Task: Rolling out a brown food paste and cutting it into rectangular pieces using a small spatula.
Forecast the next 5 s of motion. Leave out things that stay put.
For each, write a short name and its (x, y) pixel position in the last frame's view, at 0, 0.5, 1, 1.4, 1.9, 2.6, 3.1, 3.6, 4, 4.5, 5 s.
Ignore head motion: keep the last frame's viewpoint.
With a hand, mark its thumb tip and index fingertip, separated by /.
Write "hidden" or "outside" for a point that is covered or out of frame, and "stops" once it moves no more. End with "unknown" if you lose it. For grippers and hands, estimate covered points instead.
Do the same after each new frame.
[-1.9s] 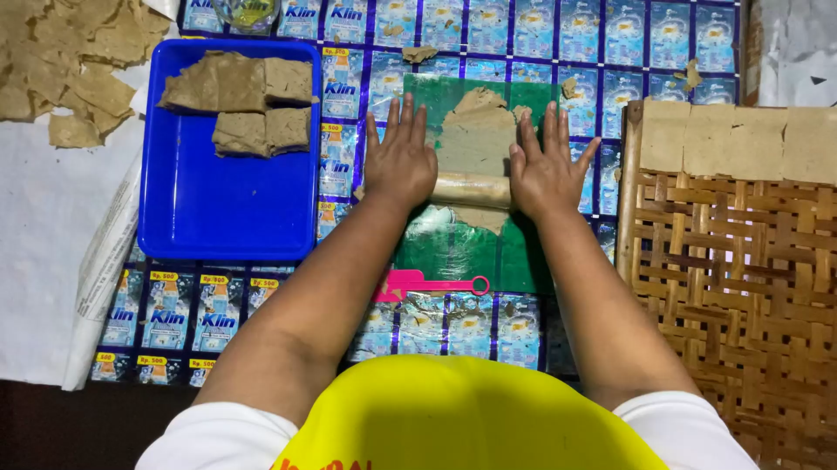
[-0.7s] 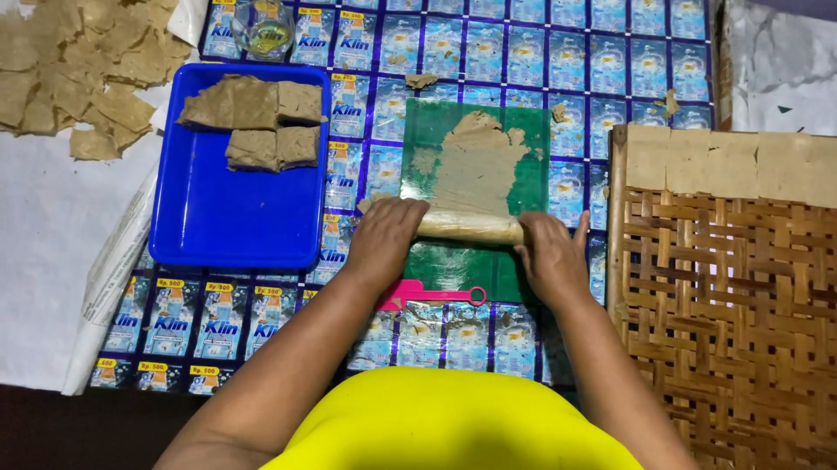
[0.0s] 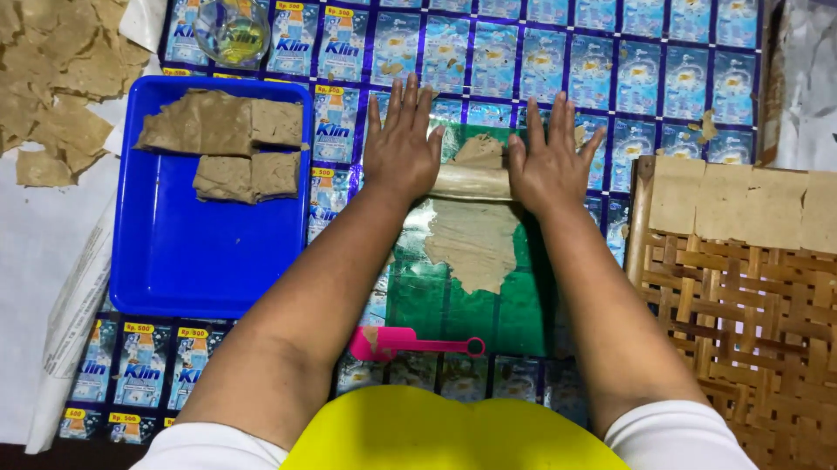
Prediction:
wooden rolling pin: (471, 183) (470, 187) (473, 230) (471, 257) (480, 269) (366, 198) (371, 187) (373, 186) (371, 187) (373, 191) (375, 193)
pink spatula: (416, 345) (416, 345) (416, 345) (416, 345) (416, 345) (561, 272) (606, 195) (577, 183) (544, 182) (520, 186) (597, 265)
left hand: (439, 126)/(423, 87) (431, 154)/(421, 107) (436, 185)/(431, 149) (437, 233)/(434, 193) (433, 291)/(429, 257) (379, 262)/(372, 235) (384, 263)/(380, 234) stops
right hand: (516, 137)/(536, 100) (506, 155)/(528, 118) (521, 188)/(539, 167) (509, 231)/(529, 199) (496, 316)/(504, 293) (544, 267)/(547, 263) (592, 191)/(591, 191) (563, 182)/(566, 186) (530, 183)/(533, 186) (503, 187)/(505, 185) (586, 268)/(586, 266)

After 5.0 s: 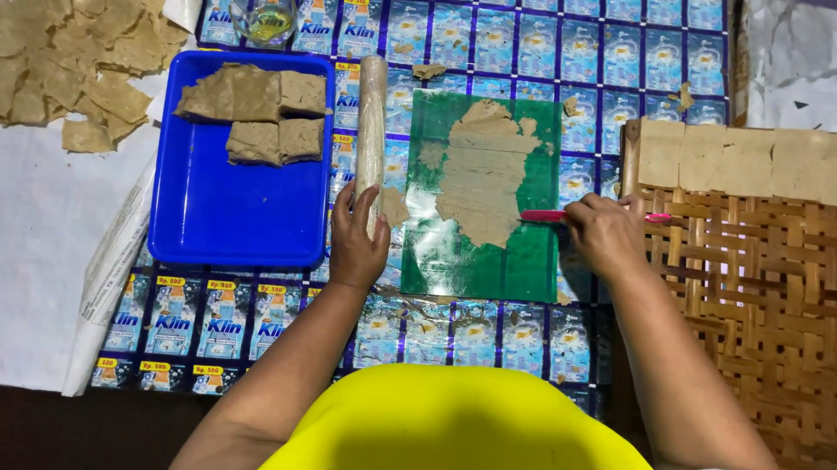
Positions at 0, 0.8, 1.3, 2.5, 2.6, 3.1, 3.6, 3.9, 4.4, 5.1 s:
pink spatula: (582, 217) (536, 220) (499, 220) (480, 280) (512, 279) (518, 249) (520, 226) (523, 205) (525, 193) (484, 237)
left hand: (382, 217)/(379, 188) (379, 220)/(376, 191) (378, 220)/(376, 191) (426, 247)/(433, 237) (423, 244)/(433, 234) (416, 245)/(437, 221) stops
right hand: (572, 224)/(572, 223) (526, 223)/(528, 227) (486, 222)/(489, 222) (478, 286)/(488, 277) (506, 280)/(518, 275) (516, 251)/(528, 244) (518, 223)/(530, 219) (521, 206)/(531, 199) (521, 192)/(534, 188) (481, 246)/(493, 238)

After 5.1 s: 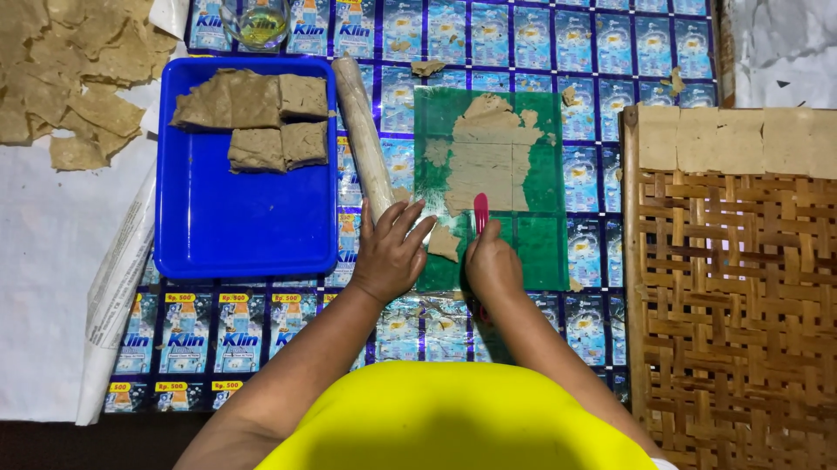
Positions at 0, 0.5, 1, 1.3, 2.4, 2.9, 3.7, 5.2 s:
pink spatula: (481, 232) (480, 206) (488, 179) (544, 206) (563, 113) (568, 123) (519, 185) (554, 185)
rectangular piece of brown paste: hidden hidden hidden (492, 174) (492, 174) (492, 174) (493, 174) (573, 256)
left hand: (418, 241)/(435, 216) (417, 239)/(435, 215) (416, 238)/(433, 212) (413, 236)/(431, 211) (407, 235)/(422, 209) (406, 234)/(421, 207) (436, 160)/(458, 174) (493, 205)/(506, 217)
right hand: (478, 241)/(489, 233) (476, 209)/(488, 203) (484, 174)/(493, 171) (543, 220)/(543, 202) (564, 114)/(561, 117) (560, 133)/(575, 125) (516, 194)/(511, 194) (614, 241)/(574, 241)

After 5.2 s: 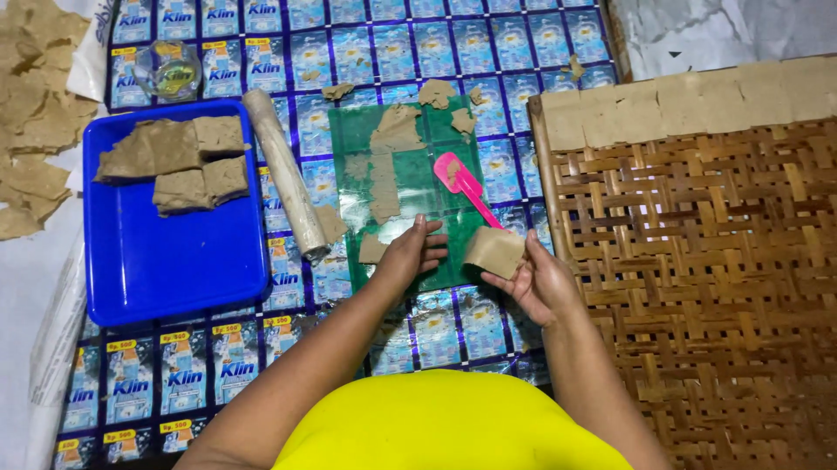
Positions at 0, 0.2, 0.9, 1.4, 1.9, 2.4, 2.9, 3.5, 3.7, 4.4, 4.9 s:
pink spatula: (471, 193) (471, 193) (471, 193) (471, 193) (471, 193) (471, 193) (471, 193) (471, 193) (477, 182) (409, 195) (360, 224)
rectangular piece of brown paste: (494, 251) (540, 193) (577, 173) (576, 181) (597, 159) (585, 172) (583, 173) (571, 181) stops
small scrap of brown paste: (371, 249) (371, 249) (371, 249) (371, 249) (371, 249) (371, 249) (371, 249) (371, 249) (371, 249) (394, 174) (400, 175)
left hand: (417, 215)/(438, 225) (433, 250)/(436, 227) (443, 265)/(444, 237) (444, 264)/(444, 237) (447, 265)/(447, 237) (447, 264)/(448, 236) (445, 267)/(447, 237) (453, 282)/(458, 250) (457, 294)/(463, 265) (339, 263)/(324, 227) (329, 261)/(313, 223)
right hand: (537, 232)/(503, 238) (581, 182)/(556, 181) (590, 195)/(591, 192) (599, 198)/(594, 199) (613, 155)/(616, 155) (596, 191)/(603, 192) (591, 189)/(598, 193) (504, 211)/(507, 184) (498, 207)/(489, 190) (430, 211)/(415, 199) (376, 240)/(357, 229)

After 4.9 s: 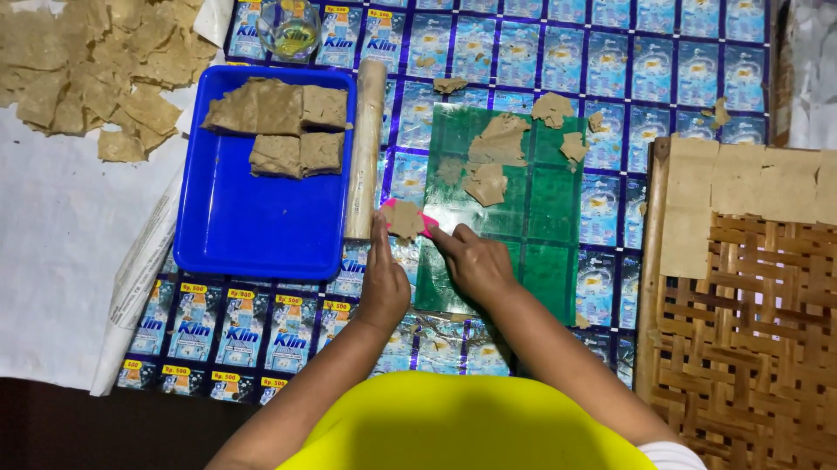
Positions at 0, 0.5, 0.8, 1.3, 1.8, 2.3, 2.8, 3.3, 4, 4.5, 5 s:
wooden rolling pin: (365, 149) (365, 149) (365, 149) (365, 149) (365, 149) (390, 154) (480, 146) (485, 146) (484, 144) (484, 152) (484, 165)
pink spatula: (432, 228) (488, 216) (549, 160) (523, 124) (499, 246) (464, 294) stops
small scrap of brown paste: (405, 219) (483, 169) hidden hidden hidden hidden hidden hidden hidden hidden hidden
left hand: (391, 259)/(384, 217) (428, 263)/(441, 232) (442, 213)/(450, 185) (462, 118)/(469, 105) (413, 158)/(404, 120) (384, 203)/(354, 165) (451, 159)/(467, 119) (468, 97)/(458, 62) (454, 109)/(452, 76) (445, 104)/(441, 59) (458, 137)/(450, 104)
right hand: (444, 248)/(426, 231) (512, 228)/(501, 223) (562, 178)/(555, 170) (544, 132)/(539, 133) (515, 261)/(512, 251) (501, 219)/(498, 207) (519, 109)/(532, 127) (532, 111)/(530, 78) (530, 118)/(538, 84) (521, 105)/(530, 76) (510, 190)/(517, 149)

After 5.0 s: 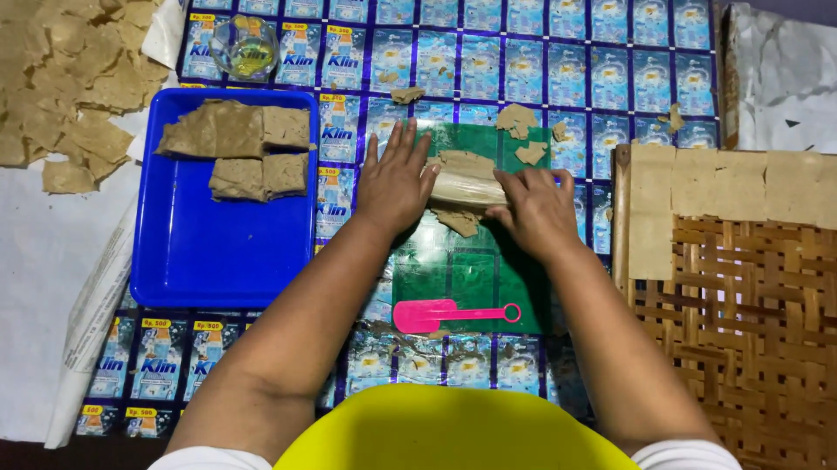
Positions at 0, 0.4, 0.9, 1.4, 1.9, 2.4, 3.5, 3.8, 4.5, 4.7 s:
wooden rolling pin: (466, 191) (455, 211) (464, 157) (459, 195) (458, 225) (462, 174) (466, 200) (470, 221) (465, 199) (464, 178)
left hand: (438, 168)/(428, 135) (426, 182)/(424, 152) (425, 95)/(405, 57) (425, 172)/(416, 140) (419, 237)/(420, 201) (426, 135)/(409, 84) (423, 167)/(415, 131) (432, 204)/(421, 169) (430, 164)/(422, 130) (420, 122)/(406, 80)
right hand: (492, 215)/(496, 175) (484, 208)/(510, 176) (501, 97)/(519, 78) (486, 169)/(500, 143) (500, 247)/(496, 204) (495, 125)/(518, 89) (492, 146)/(511, 120) (507, 184)/(523, 157) (500, 150)/(518, 119) (501, 109)/(525, 74)

